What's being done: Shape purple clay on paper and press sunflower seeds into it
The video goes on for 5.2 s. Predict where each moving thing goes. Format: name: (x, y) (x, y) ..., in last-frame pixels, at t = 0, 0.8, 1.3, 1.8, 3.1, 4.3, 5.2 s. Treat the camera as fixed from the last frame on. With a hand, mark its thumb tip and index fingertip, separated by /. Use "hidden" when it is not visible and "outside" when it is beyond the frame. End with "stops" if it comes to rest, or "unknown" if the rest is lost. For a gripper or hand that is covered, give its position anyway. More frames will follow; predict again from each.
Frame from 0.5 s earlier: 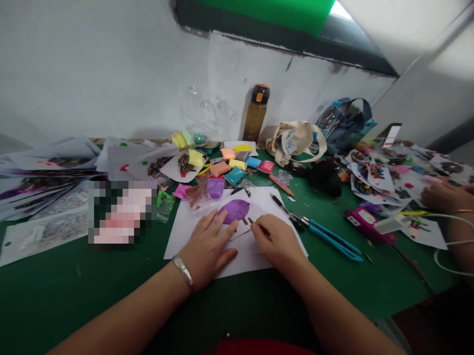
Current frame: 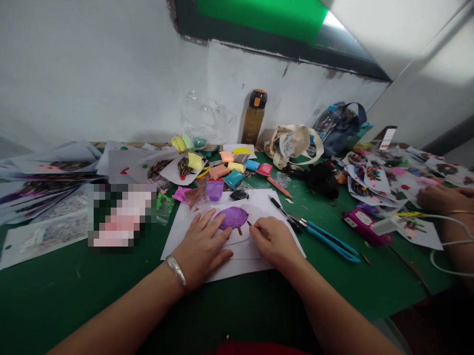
dark sunflower seed: (250, 224) (232, 235) (246, 223) (257, 211) hidden hidden hidden
left hand: (227, 249)/(232, 232) (224, 247)/(230, 234) (229, 249)/(231, 230) (225, 245)/(229, 226) (217, 237)/(220, 224) stops
right hand: (252, 228)/(255, 238) (237, 237)/(239, 244) (247, 226)/(251, 235) (259, 214)/(263, 224) (231, 245)/(226, 229) (233, 243)/(227, 222) (229, 248)/(224, 229)

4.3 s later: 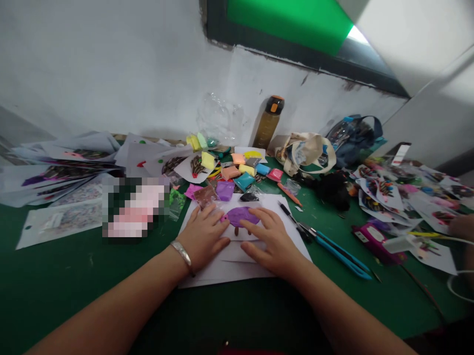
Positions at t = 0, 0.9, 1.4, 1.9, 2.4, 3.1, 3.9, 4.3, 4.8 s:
left hand: (226, 237)/(230, 225) (225, 237)/(229, 224) (231, 241)/(235, 230) (232, 239)/(236, 232) (232, 240)/(237, 230) (235, 242)/(239, 230) (231, 239)/(234, 232) (232, 237)/(237, 229) (236, 242)/(239, 232)
right hand: (244, 245)/(238, 223) (239, 250)/(234, 229) (241, 253)/(237, 234) (243, 249)/(237, 232) (243, 253)/(237, 238) (257, 241)/(252, 233) (246, 251)/(239, 228) (276, 215)/(270, 218) (271, 218)/(266, 222)

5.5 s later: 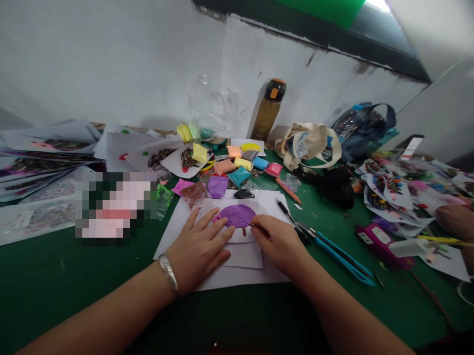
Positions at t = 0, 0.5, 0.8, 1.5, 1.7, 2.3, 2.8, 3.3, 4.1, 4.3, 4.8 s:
dark sunflower seed: (250, 224) (249, 229) (247, 230) (247, 229) (247, 230) (247, 234) (261, 221) hidden hidden hidden hidden
right hand: (253, 229)/(249, 231) (254, 226)/(249, 229) (252, 229)/(247, 233) (252, 226)/(247, 230) (251, 228)/(247, 232) (251, 231)/(248, 236) (267, 222)/(262, 225) (261, 241)/(243, 234) (259, 245)/(245, 236) (259, 246)/(244, 237) (250, 244)/(235, 231)

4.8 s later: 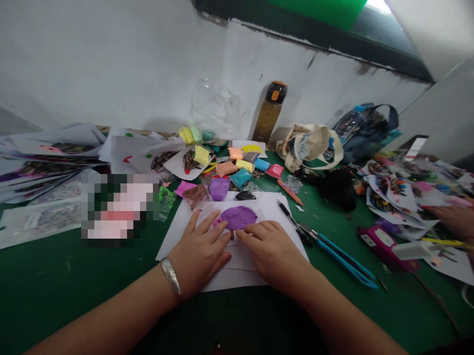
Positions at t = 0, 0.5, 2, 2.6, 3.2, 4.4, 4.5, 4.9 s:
left hand: (231, 251)/(234, 235) (229, 251)/(230, 239) (231, 253)/(231, 235) (230, 247)/(231, 232) (214, 226)/(219, 219) (205, 216)/(209, 216) stops
right hand: (252, 246)/(237, 233) (242, 244)/(230, 233) (240, 243)/(232, 233) (238, 247)/(231, 235) (261, 231)/(245, 225) (256, 228)/(248, 234) (261, 213)/(256, 223) (259, 189)/(257, 192)

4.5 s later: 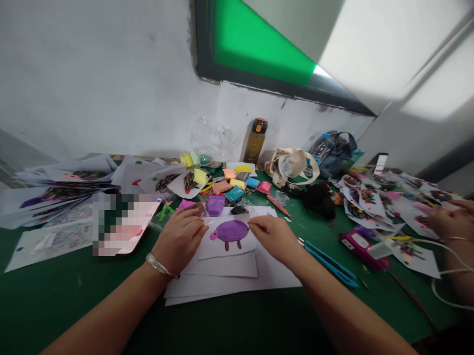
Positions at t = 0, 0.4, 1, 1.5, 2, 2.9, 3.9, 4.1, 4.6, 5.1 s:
dark sunflower seed: hidden (260, 235) (260, 235) (260, 235) (260, 235) (258, 230) (225, 231) stops
black clay in clear wrapper: (238, 209) (241, 208) (245, 195) (236, 197) (232, 202) stops
left hand: (206, 226)/(207, 227) (207, 226)/(208, 228) (208, 223)/(208, 226) (212, 210)/(213, 207) (208, 220)/(211, 215) (221, 239)/(222, 224) (227, 251)/(222, 237) stops
right hand: (253, 223)/(250, 232) (251, 204)/(250, 206) (255, 193)/(255, 194) (248, 193)/(247, 192) (245, 205)/(238, 204) (262, 228)/(259, 233) (233, 231)/(226, 233) (230, 231)/(226, 234) (229, 230)/(228, 238) (227, 233)/(228, 240)

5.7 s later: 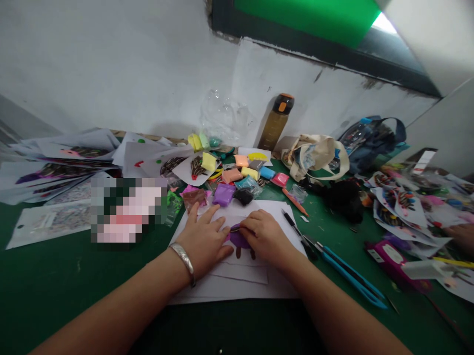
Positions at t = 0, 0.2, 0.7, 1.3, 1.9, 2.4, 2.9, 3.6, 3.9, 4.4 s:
black clay in clear wrapper: (243, 196) (243, 196) (243, 196) (243, 196) (237, 191) (228, 190) stops
teal clay packet: hidden hidden hidden hidden (242, 182) (242, 182) (242, 182) (234, 177) (233, 182) (210, 178)
pale yellow clay packet: (250, 173) (250, 173) (250, 173) (250, 173) (250, 173) (249, 171) (248, 170) (245, 171) (254, 163) (254, 163)
right hand: (243, 226)/(242, 234) (240, 225)/(241, 233) (239, 223)/(239, 231) (249, 218)/(244, 221) (252, 186)/(247, 179) (252, 181)/(250, 174) (249, 180)/(240, 180) (238, 180)/(239, 171) (231, 183)/(236, 177) (239, 178)/(231, 179)

